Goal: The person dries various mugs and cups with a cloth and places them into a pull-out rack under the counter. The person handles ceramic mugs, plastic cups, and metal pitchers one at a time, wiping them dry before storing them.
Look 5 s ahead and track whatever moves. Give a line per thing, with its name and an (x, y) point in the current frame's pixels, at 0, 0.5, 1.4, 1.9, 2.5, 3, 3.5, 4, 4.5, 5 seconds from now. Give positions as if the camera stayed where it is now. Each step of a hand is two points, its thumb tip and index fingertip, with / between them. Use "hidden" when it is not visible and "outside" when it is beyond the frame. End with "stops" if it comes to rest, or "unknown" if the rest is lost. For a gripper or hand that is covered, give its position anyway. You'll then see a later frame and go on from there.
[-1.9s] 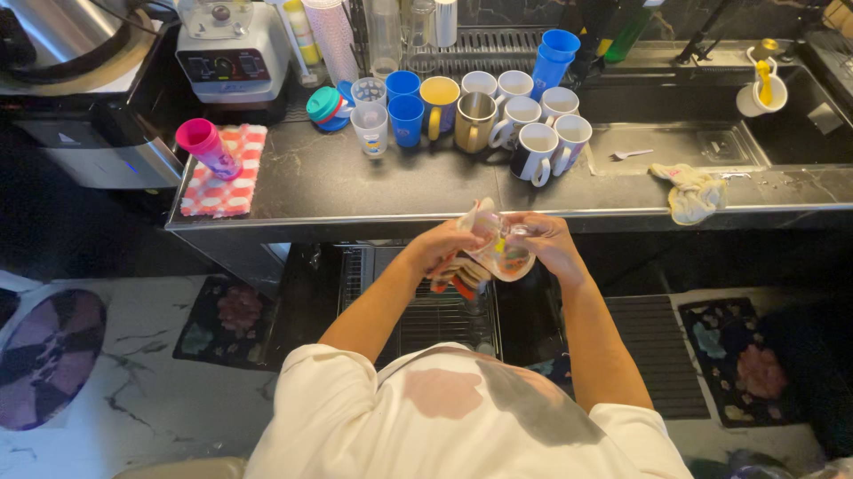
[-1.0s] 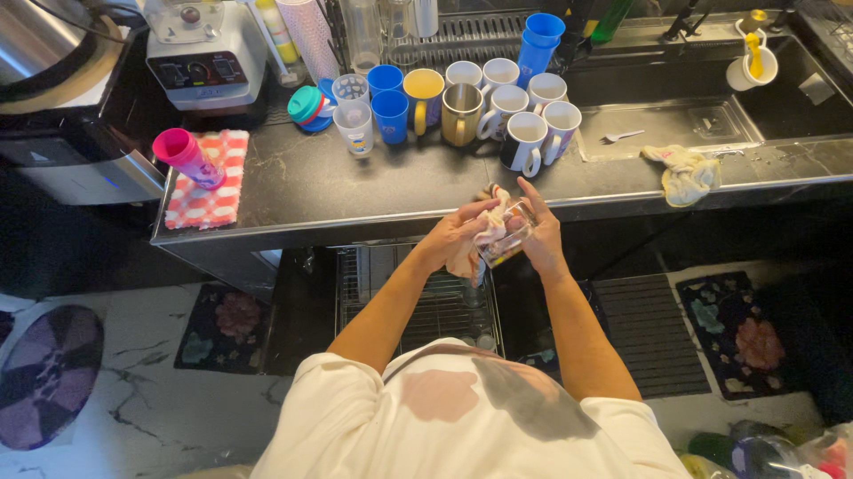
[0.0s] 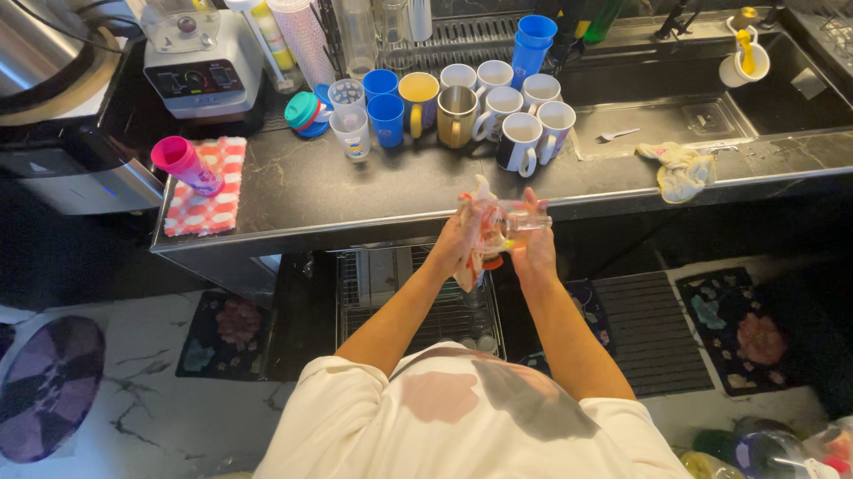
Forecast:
clear glass mug: (513, 226) (485, 233) (468, 214) (491, 215) (483, 230) (490, 218) (487, 228) (484, 236) (462, 260) (445, 303)
cream cloth with orange stripes: (482, 233) (452, 229) (444, 211) (425, 218) (472, 233) (480, 265) (478, 272) (470, 252) (433, 273) (423, 307)
left hand: (474, 208)/(494, 205) (467, 210)/(469, 204) (441, 177)/(464, 187) (408, 185)/(428, 189) (480, 268)/(482, 243) (487, 238)/(493, 214) (485, 251)/(497, 226) (486, 269)/(493, 247) (447, 253)/(449, 253) (428, 303)/(424, 302)
right hand: (548, 204)/(528, 191) (490, 239)/(491, 232) (499, 226)/(491, 236) (510, 237)/(506, 229) (495, 246)/(507, 250) (502, 220)/(506, 181) (496, 237)/(500, 186) (496, 231)/(492, 197) (461, 274)/(463, 236) (443, 312)/(450, 285)

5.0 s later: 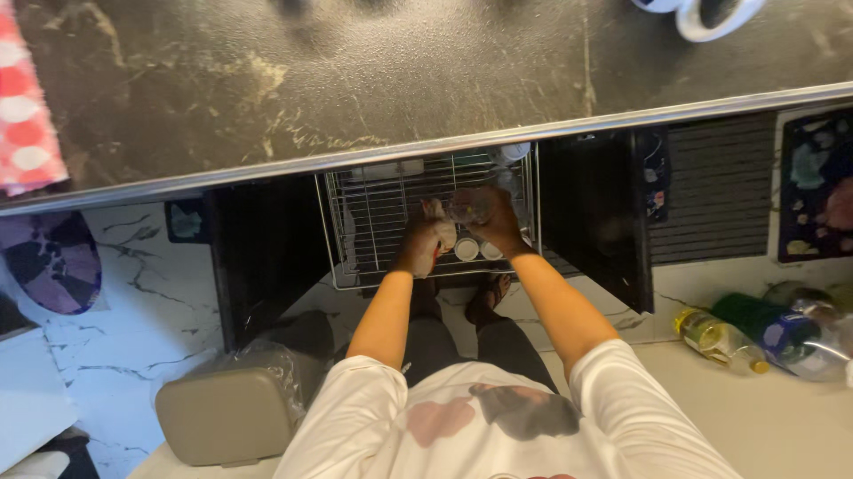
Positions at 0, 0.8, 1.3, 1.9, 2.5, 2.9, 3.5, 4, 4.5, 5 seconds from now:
clear glass mug: (469, 208) (473, 201) (475, 212) (477, 225) stops
cream cloth with orange stripes: (440, 229) (452, 209) (452, 261) (506, 184) (509, 129) (501, 219) (475, 270) (495, 293) (573, 274) (553, 373)
navy and white mug: (693, 11) (693, 11) (693, 11) outside (631, 92) (616, 237) (617, 373) (637, 377) (640, 379) (671, 477)
left hand: (447, 221)/(441, 222) (456, 205)/(454, 202) (470, 227)/(470, 222) (496, 117)/(520, 118) (452, 67)/(492, 0) (572, 102)/(583, 78) (566, 148)/(602, 177) (526, 222)/(544, 214) (592, 349)/(614, 291) (597, 357)/(603, 286)
right hand: (466, 224)/(478, 189) (459, 212)/(468, 177) (462, 232)/(464, 212) outside (667, 75)/(620, 101) (633, 184)/(594, 161) (677, 301)/(621, 251) (680, 298)/(653, 273) (607, 262)/(602, 235) (659, 349)/(670, 230)

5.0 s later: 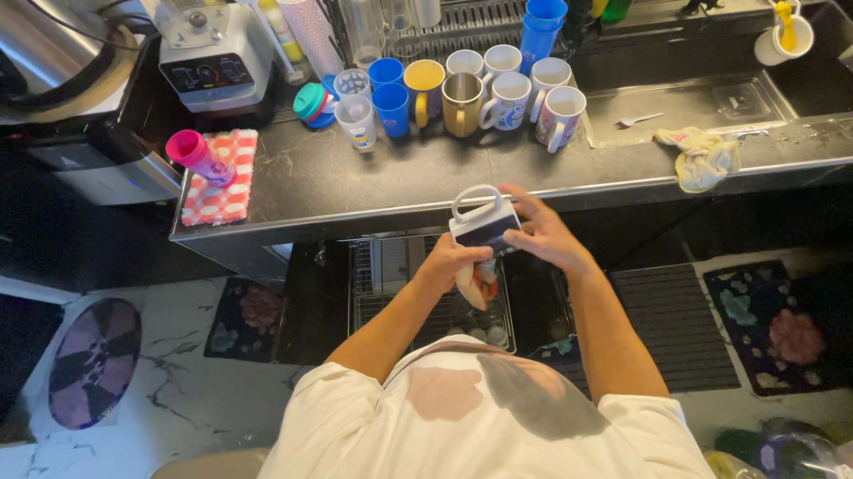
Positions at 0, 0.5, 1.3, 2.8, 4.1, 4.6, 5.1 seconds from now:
cream cloth with orange stripes: (476, 281) (476, 281) (490, 280) (459, 221) (461, 282) (443, 320) (437, 308)
navy and white mug: (484, 226) (489, 229) (494, 233) (480, 261) (480, 243) (470, 269) (456, 273)
left hand: (489, 256)/(493, 233) (495, 265)/(498, 233) (503, 269)/(507, 248) (478, 228)/(476, 202) (449, 227)/(472, 244) (449, 300)/(453, 276) (448, 278)/(445, 281)
right hand: (506, 236)/(502, 192) (501, 224)/(499, 193) (502, 211)/(499, 193) (504, 263)/(500, 259) (496, 258)/(500, 244) (489, 280)/(487, 283) (466, 284)/(462, 286)

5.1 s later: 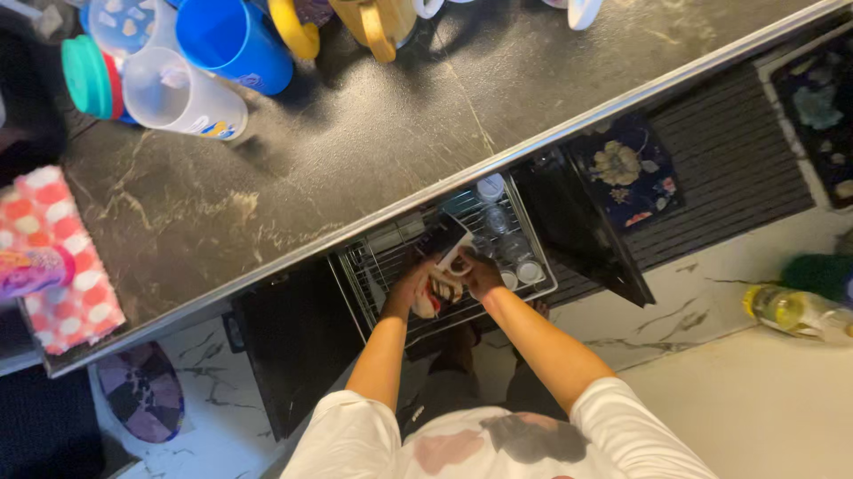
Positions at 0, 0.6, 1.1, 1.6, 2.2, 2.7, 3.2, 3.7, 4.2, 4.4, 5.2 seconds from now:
cream cloth with orange stripes: (436, 291) (429, 226) (445, 219) (451, 252) (430, 247) (439, 210) (430, 223) (451, 272) (421, 265) (421, 262) (451, 354)
navy and white mug: (445, 241) (446, 210) (451, 199) (456, 187) hidden hidden hidden hidden hidden hidden hidden
pink Hello Kitty mug: (581, 9) (581, 9) (581, 9) (581, 9) (581, 9) outside (533, 268) (534, 289) (492, 330) (487, 332) (510, 362)
left hand: (437, 253)/(435, 248) (433, 172)/(427, 177) (437, 165)/(435, 165) (442, 216)/(450, 210) (409, 229)/(427, 188) (415, 178)/(430, 152) (559, 277)/(547, 235) (539, 299)/(470, 257) (405, 223)/(451, 197) (385, 213)/(435, 196) (441, 329)/(432, 257)
right hand: (462, 249)/(457, 249) (445, 217)/(451, 192) (444, 202)/(443, 187) (447, 236)/(440, 210) (551, 87)/(590, 48) outside (545, 182)/(525, 183) (548, 213)/(543, 244) (539, 285)/(523, 260) (520, 333)/(519, 312) (525, 303)/(517, 262)

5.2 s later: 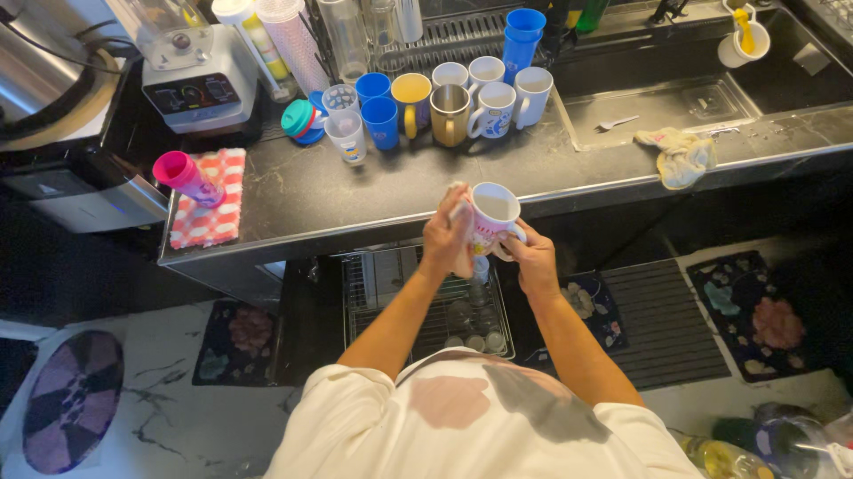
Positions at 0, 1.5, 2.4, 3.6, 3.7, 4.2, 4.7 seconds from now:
cream cloth with orange stripes: (461, 239) (450, 272) (470, 263) (482, 224) (471, 242) (464, 290) (482, 244)
pink Hello Kitty mug: (492, 218) (475, 231) (498, 241) (499, 248) (502, 251) (498, 241) (512, 232)
left hand: (464, 207)/(464, 189) (451, 206)/(466, 206) (471, 204)/(494, 217) (485, 235)/(486, 224) (491, 254)/(491, 247) (497, 274)/(499, 250) (489, 271)/(498, 235)
right hand: (501, 234)/(500, 218) (503, 238)/(495, 229) (520, 193)/(523, 214) (503, 209)/(513, 226) (499, 215)/(514, 232) (504, 202)/(504, 185) (529, 206)/(503, 212)

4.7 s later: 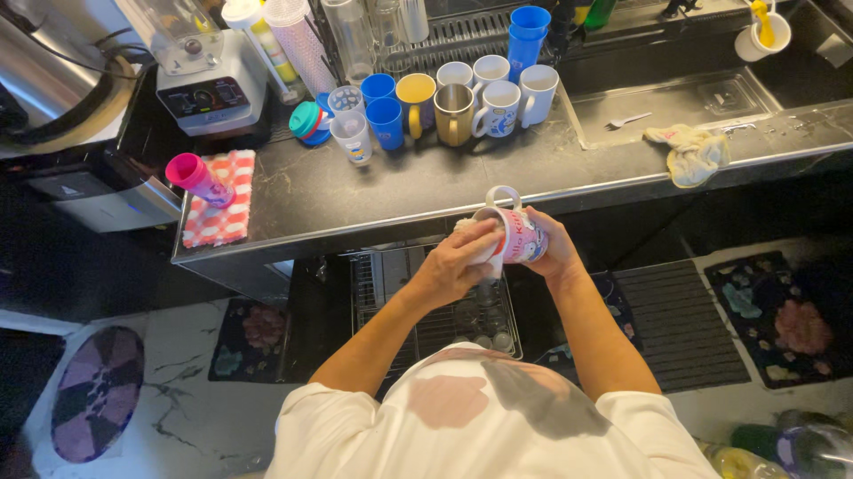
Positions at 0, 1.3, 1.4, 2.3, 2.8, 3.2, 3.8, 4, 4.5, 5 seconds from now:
cream cloth with orange stripes: (482, 246) (472, 270) (467, 287) (446, 286) (423, 278) (408, 192) (466, 220) (476, 214) (455, 245) (445, 247)
pink Hello Kitty mug: (514, 234) (494, 234) (490, 237) (486, 250) (462, 251) (481, 232) (492, 218) (497, 217) (484, 219) (493, 231)
left hand: (489, 273)/(498, 236) (503, 258)/(503, 234) (504, 257)/(494, 222) (479, 261)/(489, 242) (439, 259)/(463, 242) (414, 206)/(407, 167) (475, 203)/(458, 180) (496, 223)/(474, 195) (454, 194)/(473, 184) (443, 210)/(468, 211)
right hand: (532, 208)/(506, 214) (493, 218)/(495, 189) (494, 220)/(493, 189) (489, 251)/(490, 234) (469, 259)/(470, 250) (500, 224)/(495, 233) (530, 211)/(526, 242) (529, 212)/(529, 244) (532, 214)/(525, 245) (522, 240)/(518, 244)

